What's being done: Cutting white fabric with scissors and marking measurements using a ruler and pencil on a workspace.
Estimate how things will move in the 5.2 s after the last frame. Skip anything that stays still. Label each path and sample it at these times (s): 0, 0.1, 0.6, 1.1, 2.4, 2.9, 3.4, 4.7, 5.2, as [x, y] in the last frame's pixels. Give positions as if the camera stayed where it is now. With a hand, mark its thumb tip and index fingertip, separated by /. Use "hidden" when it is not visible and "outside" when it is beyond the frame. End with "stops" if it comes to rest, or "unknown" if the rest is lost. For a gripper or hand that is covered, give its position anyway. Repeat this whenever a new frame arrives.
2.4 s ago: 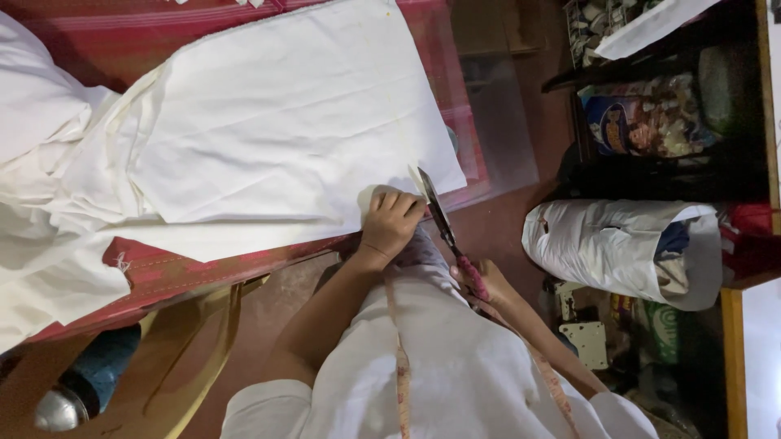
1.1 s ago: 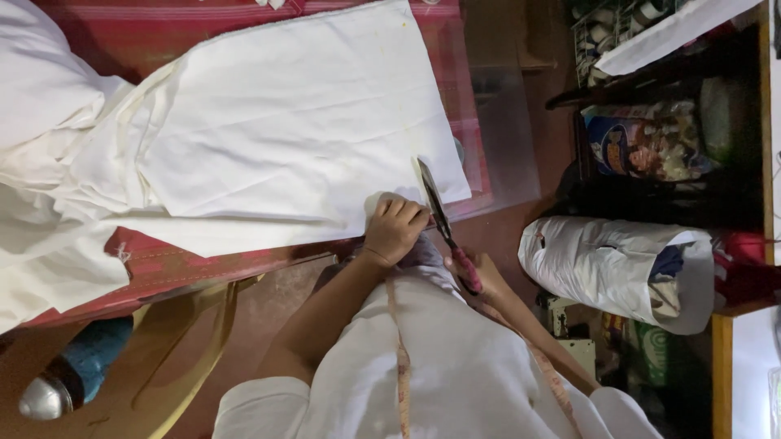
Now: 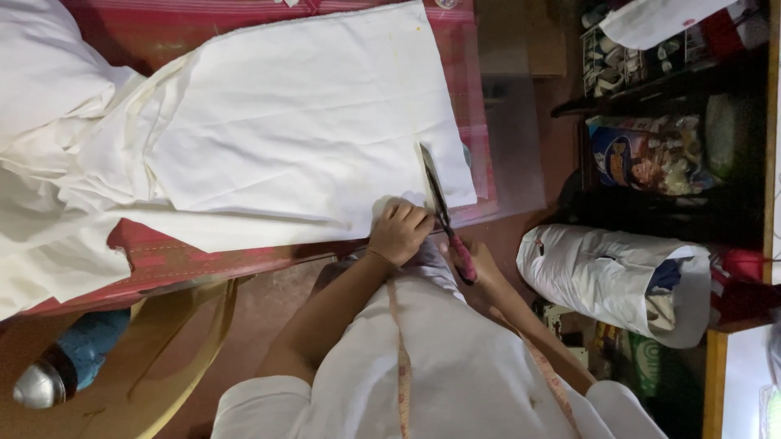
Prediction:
scissors with pink-wrapped handle: [444, 216] [442, 208] [438, 202] [439, 193] [430, 169] [428, 170] [428, 154] [419, 128] [419, 130]
right hand: [438, 248]/[449, 254] [436, 239]/[444, 245] [431, 230]/[438, 234] [434, 218]/[441, 229] [430, 189]/[438, 208] [414, 197]/[431, 210] [423, 177]/[433, 192] [416, 145]/[426, 163] [407, 155]/[429, 168]

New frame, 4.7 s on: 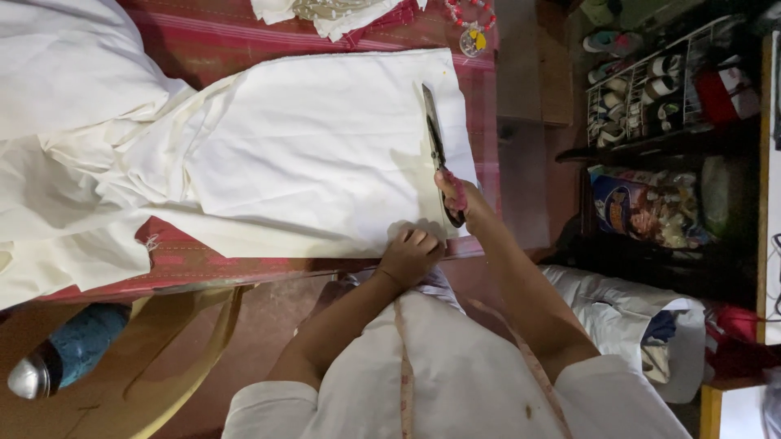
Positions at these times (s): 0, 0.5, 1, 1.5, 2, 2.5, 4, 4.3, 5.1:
scissors with pink-wrapped handle: [439, 160] [439, 161] [436, 142] [434, 140] [438, 128] [443, 127] [434, 111] [426, 147] [384, 141]
left hand: [445, 250]/[437, 251] [444, 248]/[437, 250] [444, 248]/[438, 249] [444, 252]/[438, 250] [451, 248]/[437, 245] [445, 244]/[447, 240] [418, 184]/[414, 160] [389, 172]/[377, 147] [434, 126]/[436, 107]
right hand: [435, 175]/[442, 192] [426, 183]/[445, 197] [430, 159]/[443, 176] [420, 163]/[440, 176] [424, 141]/[440, 162] [425, 141]/[439, 164] [420, 123]/[431, 133] [417, 160]/[427, 165] [451, 78]/[444, 75]

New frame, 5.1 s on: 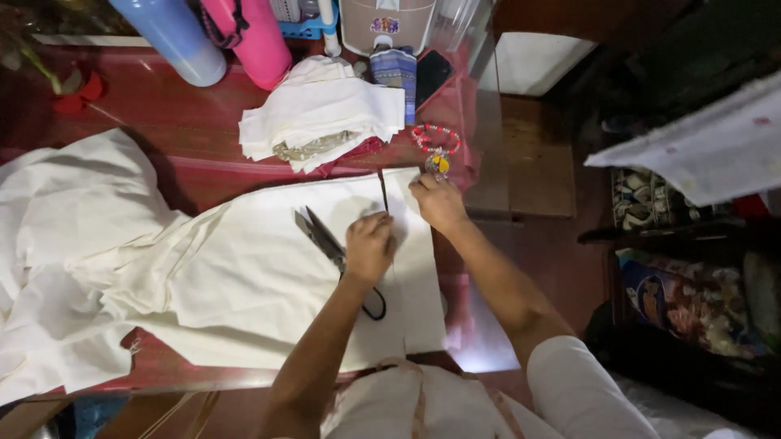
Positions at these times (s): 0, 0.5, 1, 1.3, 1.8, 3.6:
left hand: [393, 239]/[393, 223] [415, 240]/[413, 218] [413, 217]/[411, 202] [410, 195]/[400, 164] [426, 189]/[420, 176] outside
right hand: [417, 191]/[411, 189] [415, 187]/[411, 185] [444, 153]/[445, 154] [436, 155]/[436, 154] [436, 153]/[431, 147] [341, 272]/[350, 247]

